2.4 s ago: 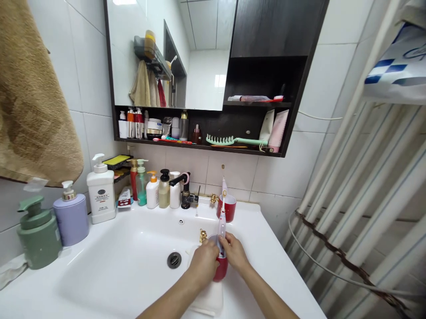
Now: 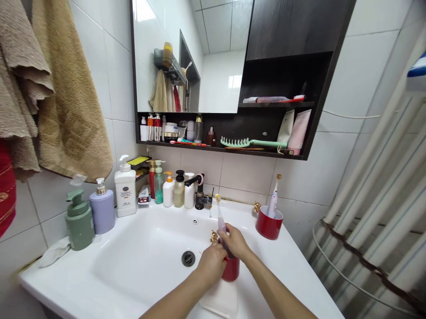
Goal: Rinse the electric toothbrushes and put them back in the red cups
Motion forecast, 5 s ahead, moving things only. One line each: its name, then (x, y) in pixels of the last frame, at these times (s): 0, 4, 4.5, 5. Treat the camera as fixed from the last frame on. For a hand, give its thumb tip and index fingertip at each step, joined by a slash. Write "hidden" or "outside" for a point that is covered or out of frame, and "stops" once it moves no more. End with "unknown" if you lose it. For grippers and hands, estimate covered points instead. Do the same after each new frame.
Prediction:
pink and blue electric toothbrush: (222, 230) (221, 249) (223, 259) (222, 261)
red cup with gold ornament: (230, 264) (228, 253) stops
white brush head with yellow bristles: (210, 213) (212, 210) (201, 212) (200, 212)
left hand: (224, 262)/(232, 263) (211, 215)/(213, 215) (207, 217)/(205, 222) (208, 216)/(206, 221)
right hand: (219, 227)/(220, 231) (226, 261)/(221, 247) (224, 267)/(222, 259) (222, 266)/(219, 257)

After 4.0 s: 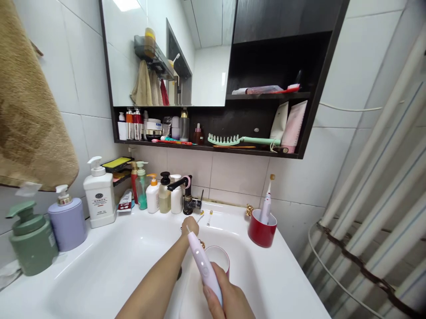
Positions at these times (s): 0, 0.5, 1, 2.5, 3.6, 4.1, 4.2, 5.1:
pink and blue electric toothbrush: (205, 268) (206, 282) (206, 282) (208, 279) (228, 258) (217, 243) (218, 239) (230, 213)
red cup with gold ornament: (218, 262) (218, 262) (218, 262) (218, 262) (218, 262) (217, 283) (217, 277) (236, 222)
white brush head with yellow bristles: (200, 216) (183, 222) (181, 222) (187, 222) (223, 194) (218, 207) (221, 205) (236, 186)
left hand: (198, 223)/(200, 222) (190, 228)/(188, 234) (192, 227)/(189, 234) (196, 231)/(195, 234) (210, 245)/(211, 242) (210, 278)/(216, 275) (212, 270)/(216, 269) (234, 218)/(236, 212)
right hand: (208, 288)/(205, 266) (206, 296)/(206, 280) (204, 293)/(203, 276) (206, 288)/(202, 283) (221, 248)/(218, 254) (214, 241)/(216, 250) (215, 238)/(217, 248) unknown

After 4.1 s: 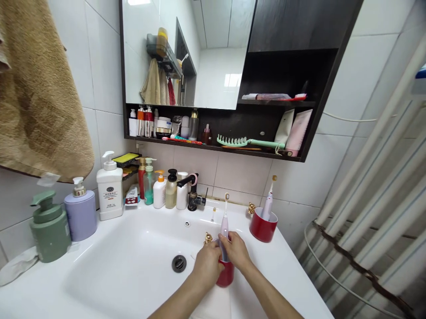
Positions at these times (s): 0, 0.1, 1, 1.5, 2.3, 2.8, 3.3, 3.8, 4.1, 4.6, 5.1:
pink and blue electric toothbrush with cartoon print: (268, 208) (268, 208) (268, 208) (268, 208) (268, 208) (268, 208) (243, 250) (215, 233) (226, 264) (218, 263) (215, 268)
pink and blue electric toothbrush: (224, 236) (225, 232) (237, 208) (243, 197) stops
red cup with gold ornament: (264, 225) (264, 225) (264, 225) (264, 225) (264, 225) (264, 226) (238, 271) (225, 267) (219, 265) stops
red cup with gold ornament: (224, 271) (225, 266) (240, 218) (237, 216) stops
white brush head with yellow bristles: (273, 183) (273, 183) (273, 183) (273, 183) (273, 183) (273, 183) (242, 205) (194, 186) (202, 204) (198, 214) (195, 214)
white brush head with yellow bristles: (226, 203) (229, 202) (242, 184) (248, 176) stops
left hand: (219, 266)/(224, 264) (221, 260)/(225, 258) (239, 214)/(240, 209) (236, 202)/(226, 183) (227, 184)/(244, 214) (227, 233)/(231, 254) (239, 242)/(233, 232) (209, 211)/(207, 206) (216, 227)/(214, 226) (207, 224)/(209, 229) (203, 223)/(204, 228)

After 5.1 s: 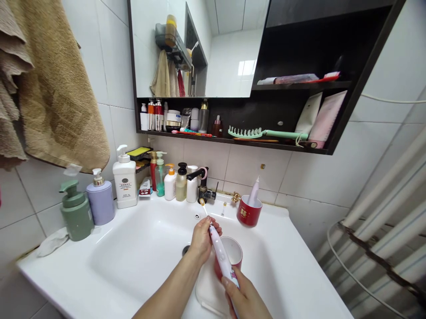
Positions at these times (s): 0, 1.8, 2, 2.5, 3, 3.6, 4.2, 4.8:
white brush head with yellow bristles: (204, 207) (220, 205) stops
white brush head with yellow bristles: (224, 208) (223, 203) (224, 206) (206, 207) (207, 206) (211, 205) stops
left hand: (212, 216)/(213, 222) (226, 214)/(227, 214) (222, 215)/(221, 216) (210, 212)/(210, 216) (215, 216)/(213, 218) (216, 214)/(219, 221) (219, 215)/(221, 223) (220, 216)/(223, 224)

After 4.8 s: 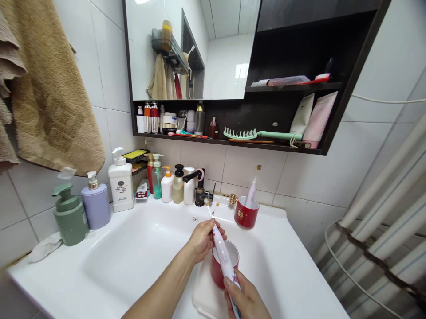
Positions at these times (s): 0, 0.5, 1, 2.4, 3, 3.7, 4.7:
pink and blue electric toothbrush with cartoon print: (226, 265) (226, 265) (225, 263) (261, 239) (282, 207) stops
pink and blue electric toothbrush: (250, 194) (250, 194) (250, 194) (250, 194) (250, 194) (251, 221) (230, 262)
red cup with gold ornament: (226, 263) (226, 263) (226, 263) (260, 272) (282, 234) (281, 228) (281, 228)
red cup with gold ornament: (246, 213) (246, 213) (246, 213) (246, 213) (246, 213) (240, 244) (227, 262)
white brush head with yellow bristles: (208, 207) (211, 208) (210, 208) (266, 199) (286, 180) (283, 179) (283, 179)
white brush head with yellow bristles: (258, 171) (258, 171) (258, 171) (258, 171) (258, 171) (263, 196) (212, 215)
left hand: (216, 218)/(218, 226) (217, 218)/(219, 227) (218, 219)/(221, 226) (255, 272)/(256, 268) (278, 224)/(281, 227) (237, 247)/(243, 244) (220, 222)/(222, 225)
right hand: (223, 274)/(218, 271) (227, 271)/(216, 271) (222, 271)/(219, 269) (260, 234)/(256, 243) (279, 207)/(276, 208) (250, 224)/(252, 215) (226, 261)/(220, 253)

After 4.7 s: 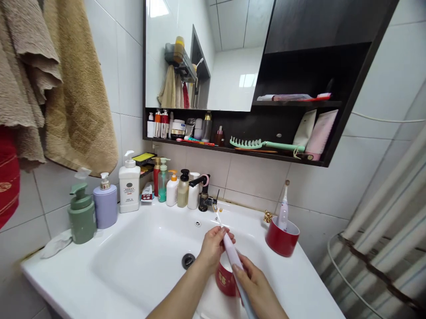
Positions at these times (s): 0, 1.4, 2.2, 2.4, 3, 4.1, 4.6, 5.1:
pink and blue electric toothbrush: (236, 266) hidden hidden (227, 241) (226, 256) (236, 253) (240, 248) (239, 251)
white brush head with yellow bristles: (219, 219) hidden hidden hidden (213, 221) (218, 213) (240, 209) (240, 213)

